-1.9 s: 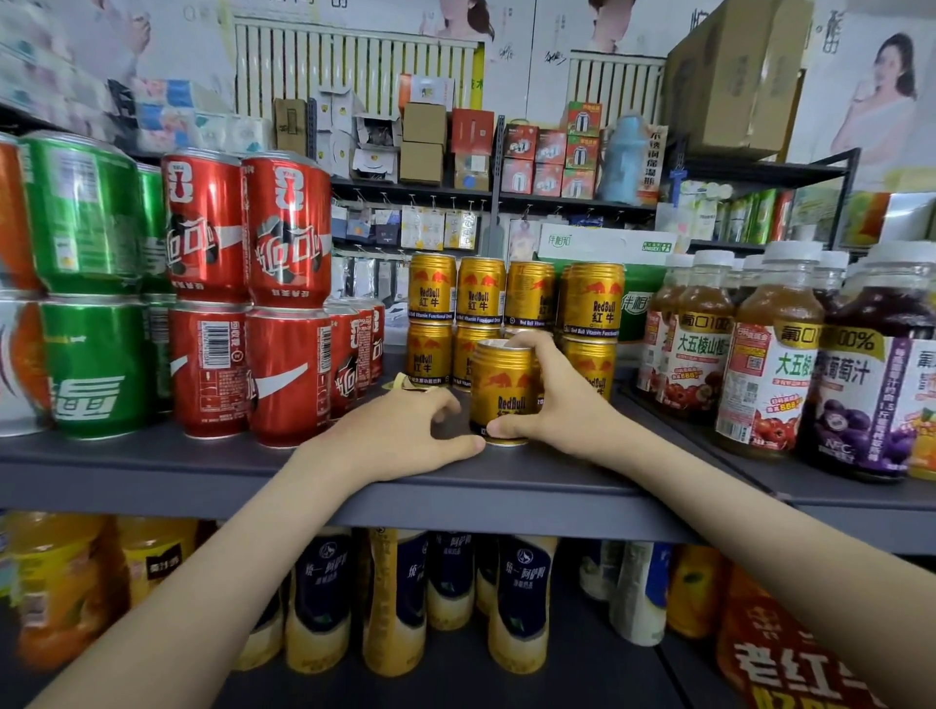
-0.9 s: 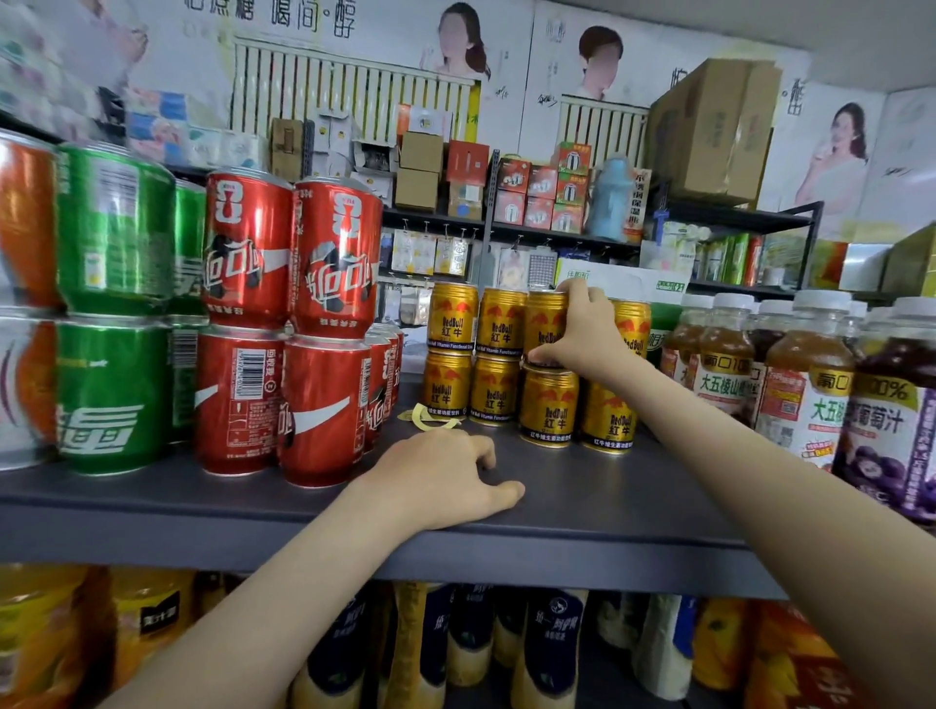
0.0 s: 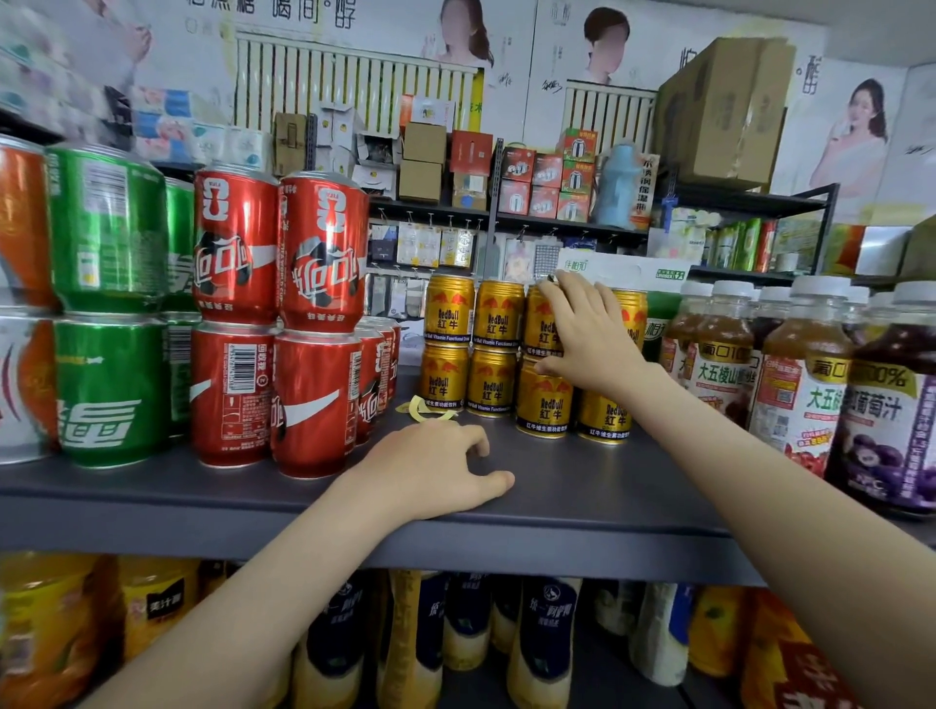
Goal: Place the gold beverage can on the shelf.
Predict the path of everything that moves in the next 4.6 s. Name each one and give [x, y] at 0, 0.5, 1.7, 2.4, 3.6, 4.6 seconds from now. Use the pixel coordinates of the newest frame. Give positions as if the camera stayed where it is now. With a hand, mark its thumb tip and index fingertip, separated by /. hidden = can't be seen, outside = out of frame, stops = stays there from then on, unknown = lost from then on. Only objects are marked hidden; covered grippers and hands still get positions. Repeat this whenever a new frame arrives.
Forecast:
left hand: [519, 473]/[493, 453] [593, 452]/[573, 397] outside outside outside outside
right hand: [534, 363]/[542, 277] [671, 499]/[667, 407] unknown

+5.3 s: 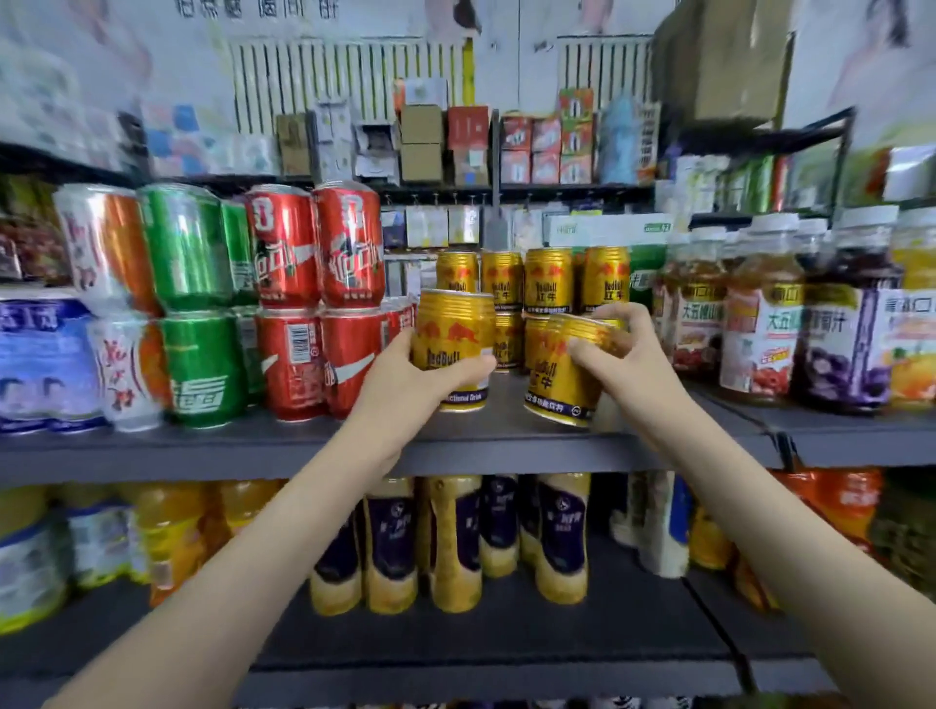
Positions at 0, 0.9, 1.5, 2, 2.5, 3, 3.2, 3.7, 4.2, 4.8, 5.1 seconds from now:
gold Red Bull can: [453, 349] [450, 372] [451, 372] [451, 373] [450, 373] [455, 371] [456, 372] [469, 366] [506, 275] [497, 283] [502, 283]
gold Red Bull can: [569, 370] [500, 353] stops
left hand: [496, 356]/[466, 326] [491, 384]/[444, 355] [491, 384]/[439, 354] [491, 383]/[437, 351] [489, 385]/[437, 350] [497, 396]/[453, 355] [500, 407]/[456, 361] [496, 413]/[459, 362] [500, 410]/[485, 401] stops
right hand: [565, 341]/[588, 316] [504, 355]/[490, 309] [495, 356]/[483, 310] [494, 354]/[482, 311] [497, 352]/[481, 305] [441, 365]/[437, 325] [443, 378]/[431, 324] [459, 392]/[467, 328] [489, 284]/[509, 229] [479, 292]/[501, 242] [488, 289]/[507, 241]

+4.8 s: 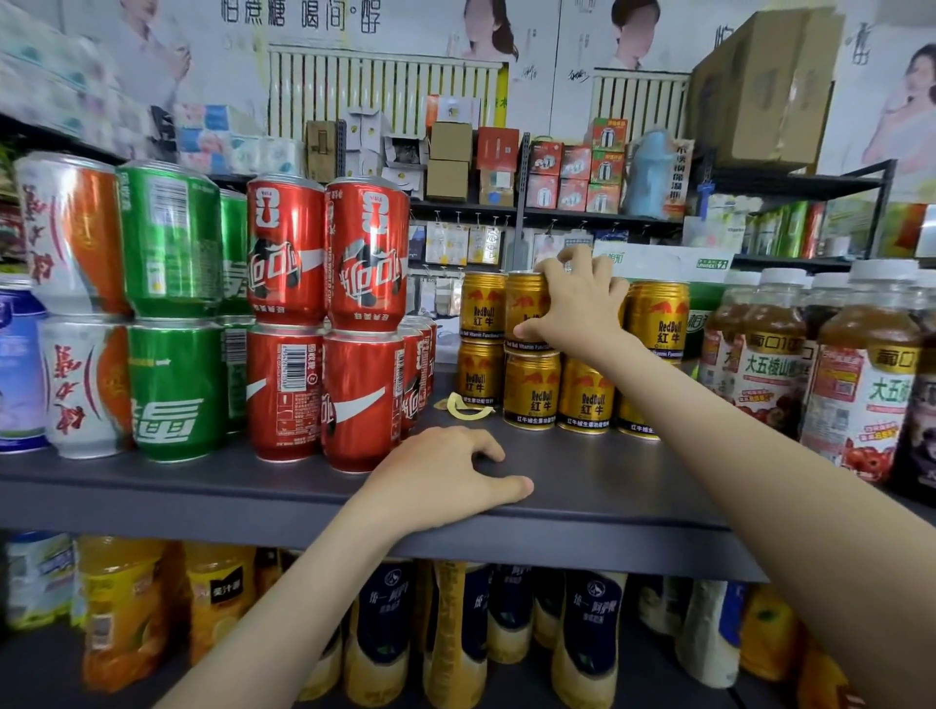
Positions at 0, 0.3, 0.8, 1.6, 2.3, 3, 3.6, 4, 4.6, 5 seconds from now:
gold Red Bull can: hidden hidden hidden outside outside outside outside outside outside [379, 626]
gold Red Bull can: hidden hidden hidden outside outside outside outside outside outside [650, 596]
left hand: [535, 478]/[514, 453] [535, 478]/[513, 452] [536, 477]/[513, 452] outside outside outside outside outside outside [445, 687]/[409, 566]
right hand: [511, 320]/[541, 265] [521, 318]/[546, 265] [544, 349]/[552, 275] outside outside outside outside outside unknown

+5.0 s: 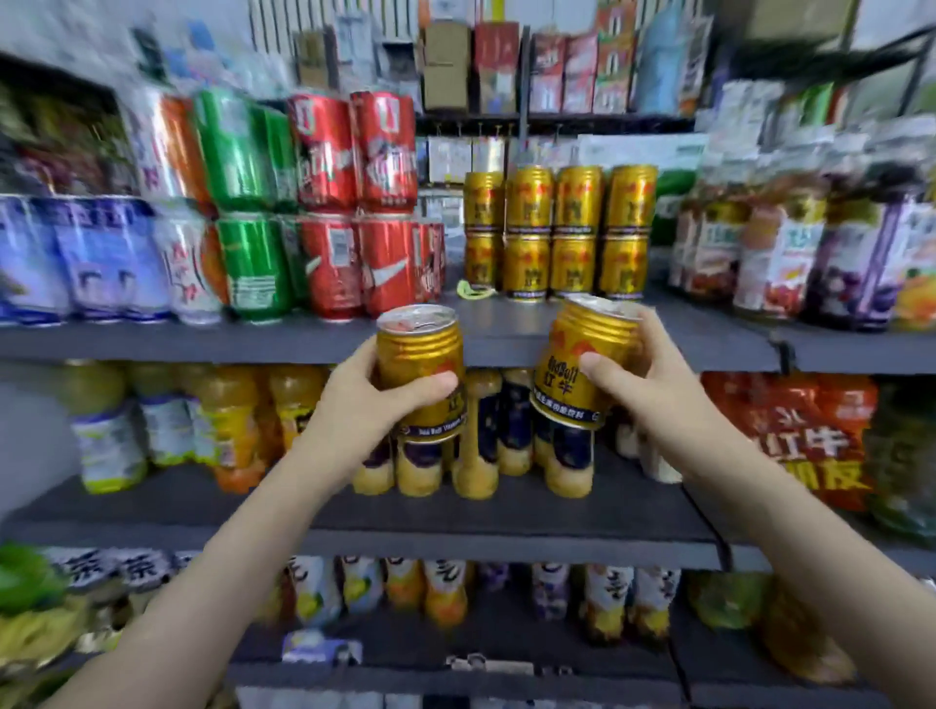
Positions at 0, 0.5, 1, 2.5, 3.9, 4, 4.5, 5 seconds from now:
gold Red Bull can: [421, 373] [403, 283] [382, 261] [459, 273] [482, 193] [483, 197] [469, 203] [475, 204]
gold Red Bull can: [588, 360] [500, 287] [481, 276] hidden [476, 272] stops
left hand: [460, 381]/[436, 345] [430, 278]/[415, 247] [410, 257]/[393, 232] [486, 271]/[468, 241] [484, 320]/[474, 315] [486, 321]/[474, 315] [483, 321]/[475, 313] [495, 278]/[475, 251]
right hand: [579, 350]/[591, 312] [475, 276]/[498, 241] [474, 270]/[471, 232] [451, 255]/[439, 216] [464, 198]/[482, 148] [465, 201]/[482, 151] [447, 205]/[468, 153] [547, 234]/[557, 156]

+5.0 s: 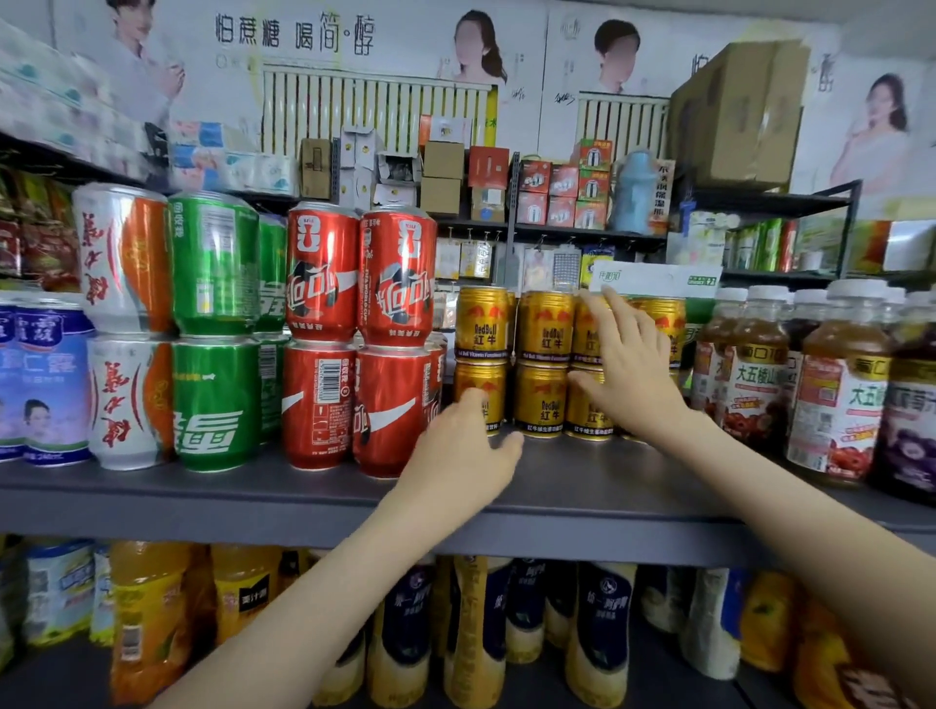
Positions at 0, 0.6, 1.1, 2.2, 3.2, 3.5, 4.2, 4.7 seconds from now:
left hand: [522, 428]/[494, 388] [491, 400]/[453, 321] [500, 397]/[468, 312] [649, 460]/[618, 376] outside outside outside outside
right hand: [572, 367]/[586, 287] [631, 401]/[683, 317] [632, 399]/[688, 316] [705, 473]/[715, 400] unknown

